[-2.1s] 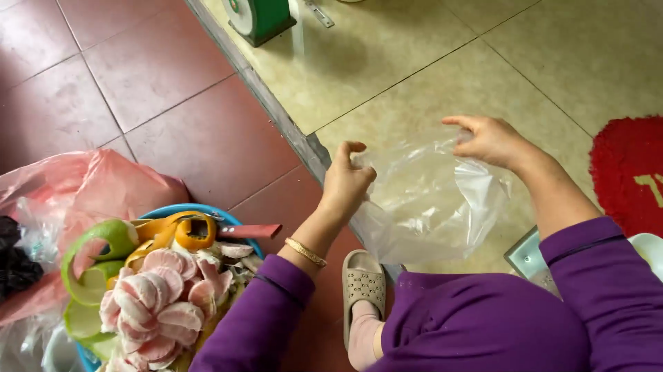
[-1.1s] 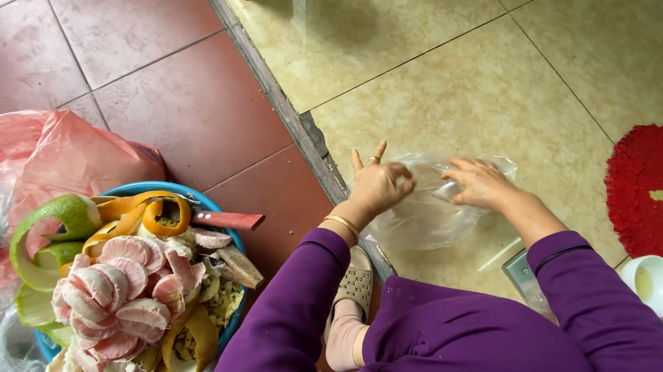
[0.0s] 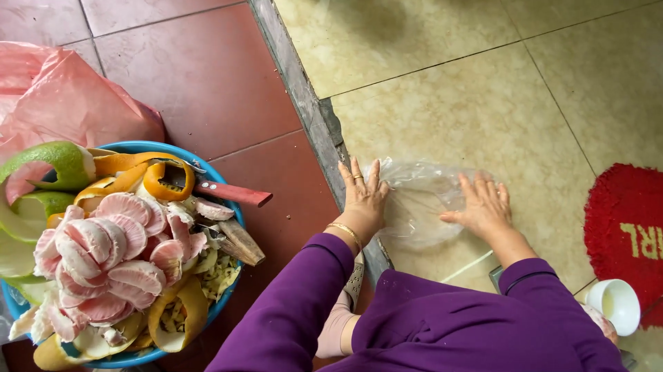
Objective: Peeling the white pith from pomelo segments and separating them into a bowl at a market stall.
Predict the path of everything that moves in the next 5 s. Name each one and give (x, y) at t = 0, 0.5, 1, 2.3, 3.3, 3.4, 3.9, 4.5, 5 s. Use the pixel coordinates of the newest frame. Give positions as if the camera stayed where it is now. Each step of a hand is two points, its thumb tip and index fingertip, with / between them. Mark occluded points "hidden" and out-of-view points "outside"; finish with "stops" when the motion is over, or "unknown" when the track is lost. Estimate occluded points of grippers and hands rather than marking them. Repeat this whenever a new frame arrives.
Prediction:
clear plastic bag: (425, 202) (445, 213) stops
blue basin of peels and pomelo: (122, 253) (122, 253) (122, 253) (212, 247) (219, 242) stops
pink pomelo segment: hidden hidden hidden hidden (146, 228) (143, 244) (122, 245) (134, 241) (152, 244)
wooden-handled paring knife: (234, 246) (234, 246) (234, 246) (234, 246) hidden hidden (286, 258) (306, 287) (109, 340)
left hand: (377, 217)/(381, 186) (403, 209)/(407, 177) outside/(187, 364) (114, 294)/(103, 292) (150, 227)/(141, 206) (129, 238)/(121, 212) (88, 259)/(89, 221) (117, 232)/(121, 213) (128, 227)/(136, 224)
right hand: (438, 218)/(460, 178) (465, 194)/(472, 170) (274, 203)/(275, 204) (315, 138)/(324, 141) (300, 251)/(301, 237) (296, 252)/(298, 238) (294, 255)/(295, 238) (333, 254)/(329, 219) (220, 289)/(211, 255)

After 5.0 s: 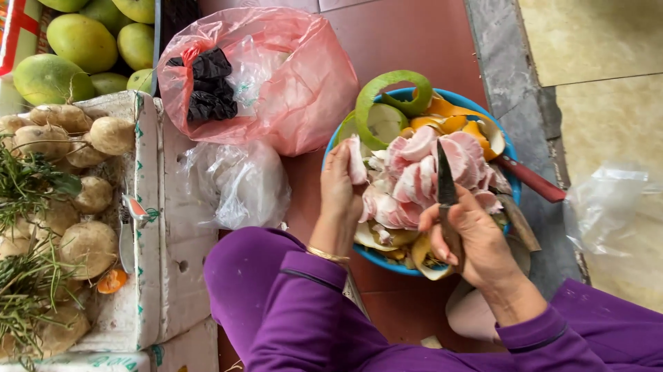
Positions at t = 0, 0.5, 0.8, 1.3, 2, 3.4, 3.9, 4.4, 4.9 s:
pink pomelo segment: (355, 161) (353, 157) (356, 154) (372, 164) (370, 163) (368, 164) (357, 179) (356, 187) (371, 162)
wooden-handled paring knife: (448, 202) (337, 184) (344, 181) (344, 182) (322, 181) (267, 152) (230, 159) (238, 159) (258, 153)
left hand: (343, 141)/(346, 140) (330, 139)/(341, 134) (333, 134)/(348, 129) (352, 146)/(363, 144) (353, 142)/(362, 142) (352, 136)/(359, 132) (358, 151)/(361, 142) (360, 167)/(366, 156) (382, 167)/(376, 153)
right hand: (455, 205)/(437, 177) (379, 197)/(369, 166) (382, 198)/(372, 173) (382, 201)/(377, 180) (381, 204)/(383, 160) (383, 171)/(377, 137) (399, 155)/(379, 128) (403, 158)/(383, 131) (412, 155)/(394, 128)

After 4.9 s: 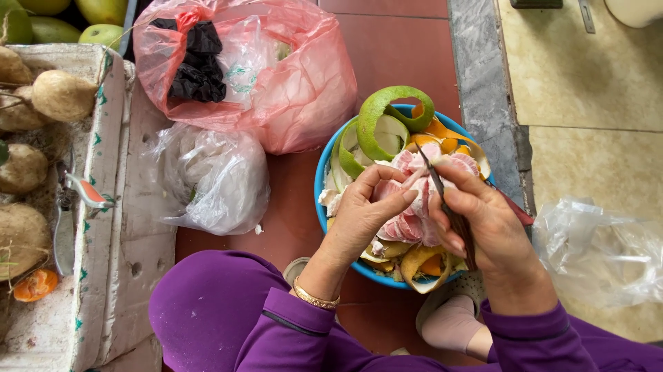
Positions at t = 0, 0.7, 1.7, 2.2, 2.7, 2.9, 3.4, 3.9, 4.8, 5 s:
pink pomelo segment: (399, 189) (385, 173) (397, 189) (406, 189) (407, 187) (402, 185) (391, 184) (382, 185) (382, 190) (385, 191)
wooden-handled paring knife: (449, 205) (497, 201) hidden hidden hidden hidden hidden hidden hidden hidden
left hand: (413, 197)/(404, 180) (368, 146)/(386, 141) (386, 165)/(402, 160) (407, 169)/(416, 151) (400, 175)/(408, 159) (395, 174)/(396, 167) (390, 177)/(385, 159) (384, 172)/(379, 159) (366, 170)/(381, 165) (359, 163)/(382, 164)
right hand: (452, 191)/(436, 159) (493, 183)/(505, 175) (400, 190)/(401, 184) (410, 189)/(408, 187) (412, 181)/(413, 185) (406, 186)/(409, 194) (394, 197)/(398, 201) (401, 206)/(404, 198) (402, 212)/(405, 210) (405, 213)/(411, 214)

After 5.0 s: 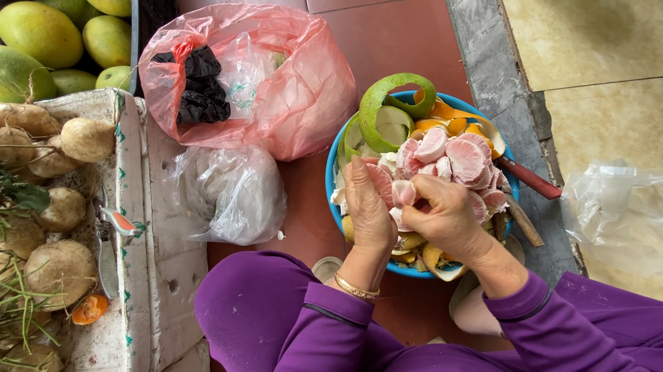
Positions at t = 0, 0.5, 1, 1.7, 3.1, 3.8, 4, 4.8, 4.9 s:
pink pomelo segment: (380, 186) (387, 195) (391, 171) (397, 164) (404, 178) (400, 181) (384, 180) (384, 185) (377, 183)
left hand: (350, 161)/(374, 159) (368, 165)/(384, 165) (377, 162)/(364, 164) (382, 166)/(376, 157) (404, 174)/(402, 162) (395, 167)/(407, 160) (362, 160)/(378, 152) (374, 159)/(382, 154) (361, 157)/(372, 149)
right hand: (403, 204)/(409, 206) (411, 143)/(422, 142) (406, 183)/(410, 157) (416, 156)/(417, 153) (422, 164)/(421, 161) (410, 170)/(413, 168) (419, 170)/(422, 171) (426, 142)/(434, 143) (420, 146)/(425, 136)

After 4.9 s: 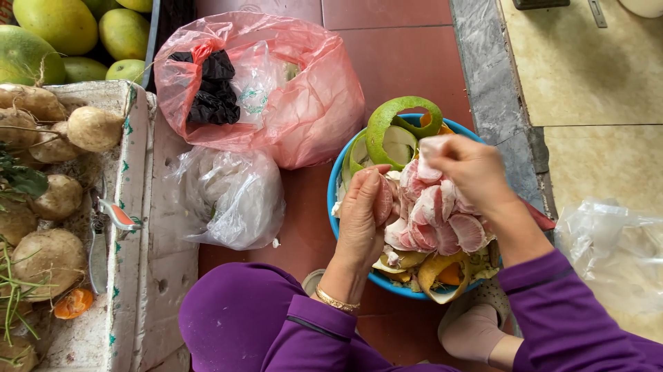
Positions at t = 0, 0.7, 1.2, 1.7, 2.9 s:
pink pomelo segment: (383, 199) (388, 191) (382, 194) (389, 193) (391, 185)
right hand: (428, 165)/(434, 156) (391, 185)/(396, 180) (393, 189)/(394, 185) (403, 190)/(401, 185) (410, 194)/(405, 185)

